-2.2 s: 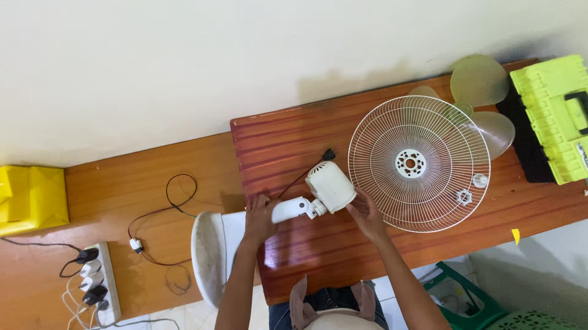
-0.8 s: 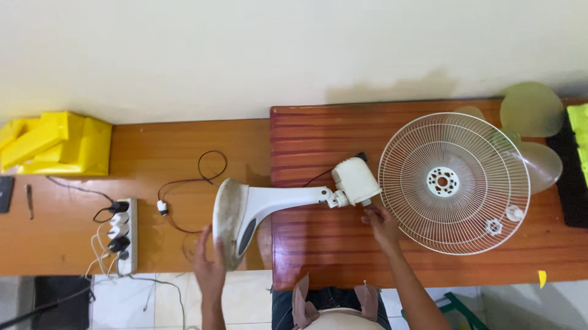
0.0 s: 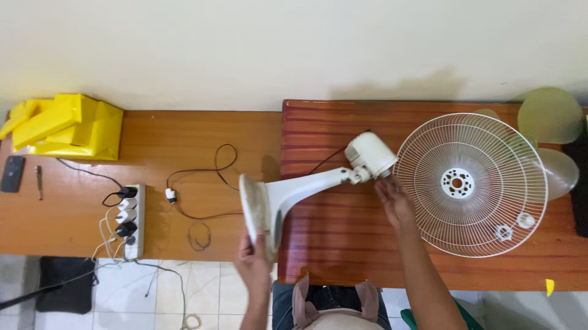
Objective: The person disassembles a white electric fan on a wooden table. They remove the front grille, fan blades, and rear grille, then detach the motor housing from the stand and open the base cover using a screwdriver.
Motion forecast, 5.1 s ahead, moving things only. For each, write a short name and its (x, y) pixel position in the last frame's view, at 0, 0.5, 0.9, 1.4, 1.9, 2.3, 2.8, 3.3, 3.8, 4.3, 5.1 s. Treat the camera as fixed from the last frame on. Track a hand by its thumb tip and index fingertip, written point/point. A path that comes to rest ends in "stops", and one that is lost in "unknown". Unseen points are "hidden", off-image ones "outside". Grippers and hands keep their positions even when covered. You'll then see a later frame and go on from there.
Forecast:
white fan stand with motor housing: (314, 183) (335, 176) (351, 171) (344, 173) stops
round white fan base: (255, 215) (294, 220) (304, 216) (307, 225) stops
black toolbox with lime lid: (579, 179) (579, 179) (579, 179) outside outside outside outside stops
yellow-handled screwdriver: hidden hidden hidden hidden hidden hidden hidden hidden hidden outside (401, 231)
left hand: (260, 234)/(253, 222) (315, 238)/(289, 221) (356, 240)/(365, 235) (543, 230)/(557, 216) (561, 236)/(572, 222) outside outside (578, 218)/outside (561, 219)/(571, 203) (561, 237)/(578, 222) (405, 257)/(398, 231)
right hand: (390, 185)/(390, 175) (376, 191)/(379, 178) (498, 209)/(507, 200) outside outside outside outside outside outside outside (406, 249)/(391, 231)

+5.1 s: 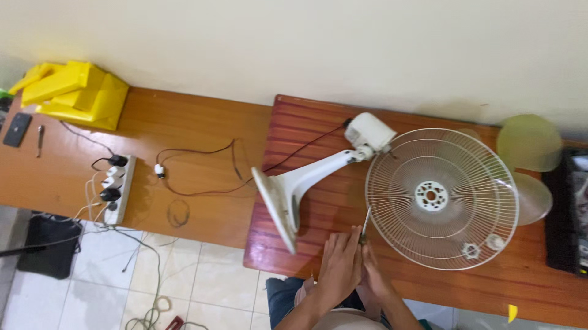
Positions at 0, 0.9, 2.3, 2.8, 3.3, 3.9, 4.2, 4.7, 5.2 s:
white fan stand with motor housing: (320, 170) (313, 172) (329, 181) (328, 178) (319, 173) (310, 171) (311, 173) (305, 170) (303, 171)
round white fan base: (276, 209) (273, 218) (310, 235) (313, 238) (281, 216) (258, 201) (259, 202) (257, 204) (253, 204)
yellow-handled screwdriver: (364, 233) (292, 253) (344, 272) (346, 273) (312, 257) (327, 233) (336, 233) (291, 231) (244, 234)
left hand: (357, 250)/(355, 227) (250, 196)/(253, 182) (279, 232)/(276, 208) (294, 231)/(281, 209) (268, 217)/(245, 192) (278, 231)/(264, 208) (279, 230)/(271, 212) (273, 233)/(249, 200) (265, 227)/(248, 196)
right hand: (365, 248)/(357, 233) (284, 258)/(300, 244) (345, 265)/(347, 265) (343, 267)/(346, 265) (303, 259)/(310, 255) (319, 243)/(317, 237) (328, 244)/(325, 239) (280, 250)/(288, 233) (266, 239)/(274, 230)

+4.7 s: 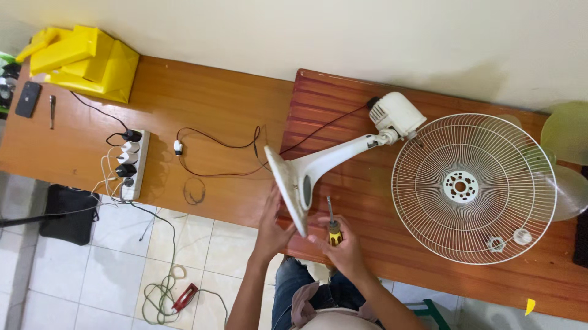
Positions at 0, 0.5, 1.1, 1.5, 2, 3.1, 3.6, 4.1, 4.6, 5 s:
white fan stand with motor housing: (335, 155) (320, 158) (321, 161) (323, 157) (331, 156) (325, 194) (335, 195) (349, 186) (358, 186) (358, 190)
round white fan base: (287, 190) (280, 189) (280, 196) (283, 194) (285, 192) (258, 233) (262, 231) (276, 207) (276, 204) (275, 202)
yellow-handled screwdriver: (334, 227) (252, 236) (284, 250) (351, 208) (343, 229) stops
left hand: (302, 221)/(281, 186) (295, 215)/(280, 181) (295, 221)/(280, 186) (295, 210)/(278, 177) (308, 209)/(287, 186) (243, 200)/(247, 190) (243, 195)/(247, 183) (290, 254)/(283, 232) (272, 223)/(274, 218) (267, 218)/(272, 219)
right hand: (311, 240)/(320, 223) (297, 228)/(306, 220) (313, 231)/(317, 226) (364, 207)/(367, 203) (356, 170)/(358, 167) (333, 189)/(341, 175) (350, 189)/(360, 176) (370, 177)/(386, 172) (387, 177)/(404, 172) (382, 183)/(397, 178)

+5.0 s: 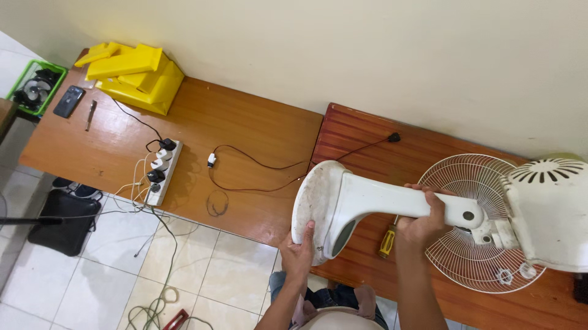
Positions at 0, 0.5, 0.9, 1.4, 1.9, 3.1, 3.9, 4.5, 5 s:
white fan stand with motor housing: (402, 201) (411, 196) (433, 196) (462, 212) (470, 225) (470, 235) (439, 231) (455, 245) (453, 250)
round white fan base: (316, 211) (296, 209) (271, 202) (254, 202) (335, 236) (329, 247) (276, 216) (248, 201) (239, 198)
left hand: (309, 224)/(310, 228) (284, 220)/(286, 220) (256, 211)/(258, 212) (244, 217)/(244, 217) (329, 288)/(337, 279) (326, 300)/(332, 289) (275, 254)/(264, 254) (232, 207)/(232, 203) (219, 205)/(225, 207)
right hand: (429, 193)/(442, 190) (445, 190)/(455, 186) (470, 191)/(480, 189) (519, 213)/(526, 208) (521, 222)/(511, 222) (521, 226)/(512, 226) (485, 211)/(479, 212) (510, 237)/(502, 234) (509, 243)/(502, 240)

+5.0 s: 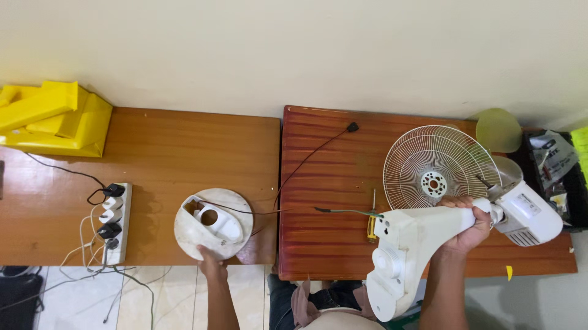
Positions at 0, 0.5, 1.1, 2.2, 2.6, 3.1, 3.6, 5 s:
white fan stand with motor housing: (434, 227) (383, 221) (345, 222) (359, 196) (375, 189) (379, 191) (395, 181) (411, 152)
round white fan base: (214, 224) (229, 219) stops
small metal screw: hidden hidden hidden hidden hidden hidden (416, 193) (414, 180)
left hand: (197, 240)/(202, 239) (290, 211)/(293, 200) (351, 244)/(337, 225) (339, 195)/(360, 190) (356, 186)/(376, 182) (358, 189)/(379, 186) (375, 194)/(358, 174) (413, 158)/(416, 155)
right hand: (477, 211)/(471, 209) (413, 200)/(410, 193) (344, 187)/(342, 185) (369, 192)/(372, 184) (354, 186)/(355, 180) (377, 187)/(379, 184) (412, 197)/(420, 193) (415, 183)/(414, 177)

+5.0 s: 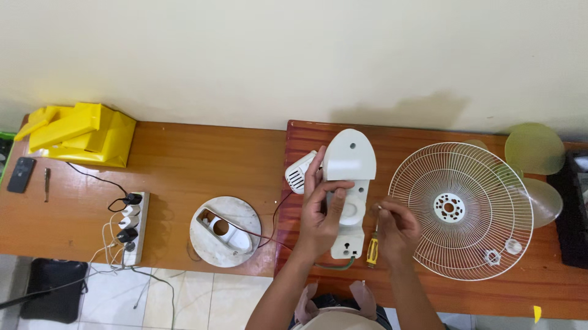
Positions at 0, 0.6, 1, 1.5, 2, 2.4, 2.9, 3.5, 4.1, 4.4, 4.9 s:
white fan stand with motor housing: (345, 183) (342, 184) (345, 196) (342, 206) (346, 209) (347, 209) (339, 198) (337, 197) (352, 204) (350, 203) (351, 212)
yellow-handled screwdriver: (373, 246) (373, 246) (373, 246) (373, 246) (373, 246) (373, 246) (373, 246) (370, 237) (474, 259) (439, 255) (418, 263)
left hand: (344, 191)/(353, 186) (341, 198)/(346, 195) (357, 228)/(342, 199) (359, 246)/(335, 211) (365, 248)/(341, 216) (365, 245)/(341, 214) (358, 230)/(331, 197) (354, 230)/(329, 199) (375, 216)/(352, 176) (377, 215)/(361, 176) (379, 227)/(368, 188)
right hand: (378, 211)/(377, 203) (361, 207)/(355, 203) (359, 209)/(360, 201) (383, 225)/(383, 218) (387, 224)/(387, 217) (388, 225)/(387, 217) (361, 192)/(341, 185) (358, 248)/(371, 228) (491, 284)/(533, 270) (431, 279)/(503, 267) (393, 277)/(457, 268)

